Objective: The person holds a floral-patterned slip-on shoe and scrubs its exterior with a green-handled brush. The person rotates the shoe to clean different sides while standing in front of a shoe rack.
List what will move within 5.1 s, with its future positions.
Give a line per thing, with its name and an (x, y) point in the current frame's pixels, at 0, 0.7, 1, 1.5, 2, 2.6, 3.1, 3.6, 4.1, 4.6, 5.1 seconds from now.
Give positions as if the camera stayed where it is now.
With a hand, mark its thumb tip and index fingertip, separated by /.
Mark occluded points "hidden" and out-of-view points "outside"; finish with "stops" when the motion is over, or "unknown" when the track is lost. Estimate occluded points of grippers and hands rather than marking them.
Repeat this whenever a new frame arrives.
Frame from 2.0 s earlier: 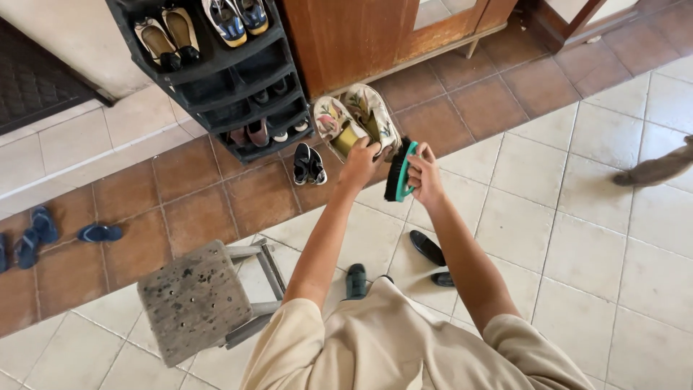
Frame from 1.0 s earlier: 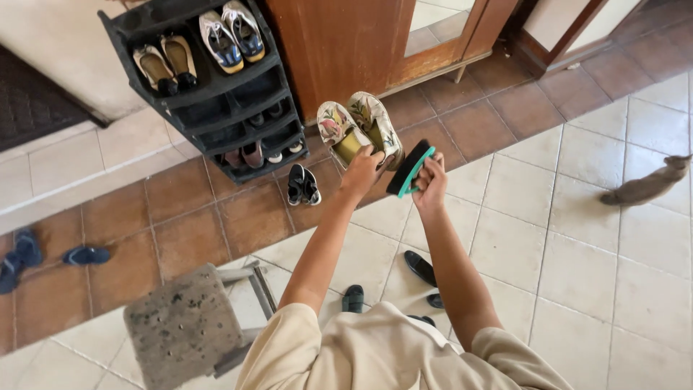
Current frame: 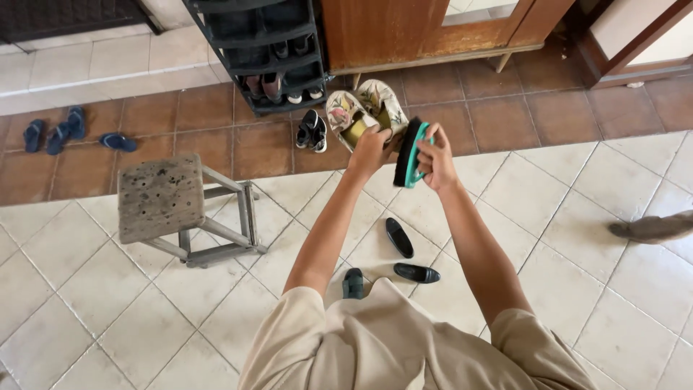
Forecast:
pair of floral slip-on shoes: (366, 112) (340, 117) (331, 108) (331, 55) (334, 25) (308, 16) outside (254, 3) outside outside outside
green-handled shoe brush: (410, 153) (372, 142) (364, 138) (363, 91) (369, 50) (331, 62) (295, 42) (288, 32) (284, 21) (311, 11) outside
left hand: (399, 144)/(388, 143) (354, 114)/(351, 124) (340, 104)/(340, 113) (342, 54)/(337, 75) (351, 32)/(344, 51) (310, 23)/(313, 29) outside/(266, 4) (249, 0)/(253, 6) outside outside outside
right hand: (415, 139)/(427, 136) (377, 131)/(390, 132) (369, 125)/(382, 125) (368, 77)/(380, 76) (379, 37)/(389, 37) (344, 49)/(354, 55) (306, 30)/(314, 38) (299, 23)/(307, 34) (294, 9)/(302, 15) outside/(325, 4) outside

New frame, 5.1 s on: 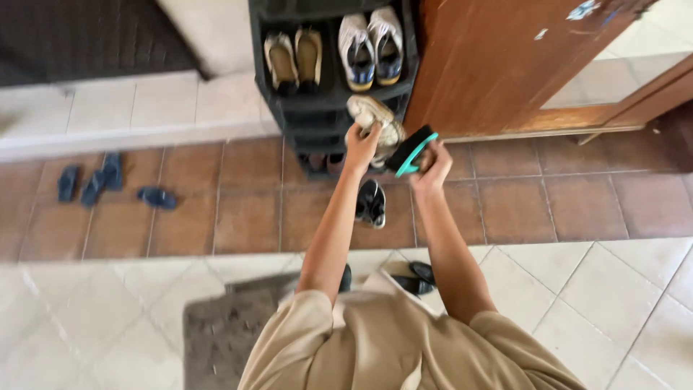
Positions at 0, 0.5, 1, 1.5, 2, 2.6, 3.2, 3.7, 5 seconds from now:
pair of floral slip-on shoes: (377, 125) (373, 118) (382, 121) (389, 109) (403, 90) (455, 90) (476, 76) (481, 112) (487, 145)
green-handled shoe brush: (412, 152) (383, 153) (391, 150) (415, 143) (455, 136) (470, 128) (457, 147) (458, 170) (489, 183)
left hand: (379, 125)/(378, 120) (382, 112)/(382, 130) (393, 114)/(395, 135) (409, 110)/(403, 133) (424, 142)/(410, 146) (425, 137)/(427, 138) (457, 133)/(457, 130) (498, 122)/(477, 133) (489, 137)/(487, 157)
right hand: (432, 141)/(435, 151) (386, 141)/(395, 140) (385, 145)/(393, 142) (408, 141)/(414, 138) (464, 122)/(476, 121) (490, 118)/(500, 120) (474, 144)/(486, 149) (459, 164)/(470, 163) (479, 181)/(482, 184)

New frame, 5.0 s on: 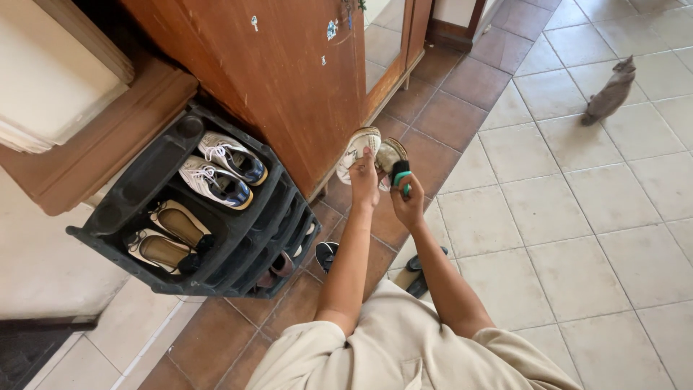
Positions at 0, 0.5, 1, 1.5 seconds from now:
pair of floral slip-on shoes: (370, 155) (376, 147) (387, 143) (382, 148)
green-handled shoe brush: (402, 178) (406, 180) (419, 180) (416, 176)
left hand: (367, 150)/(379, 161) (370, 140)/(384, 148) (380, 135)/(395, 142) (378, 142)/(387, 157)
right hand: (395, 183)/(398, 183) (400, 185)/(400, 185) (417, 179)/(415, 192) (416, 176)/(424, 193)

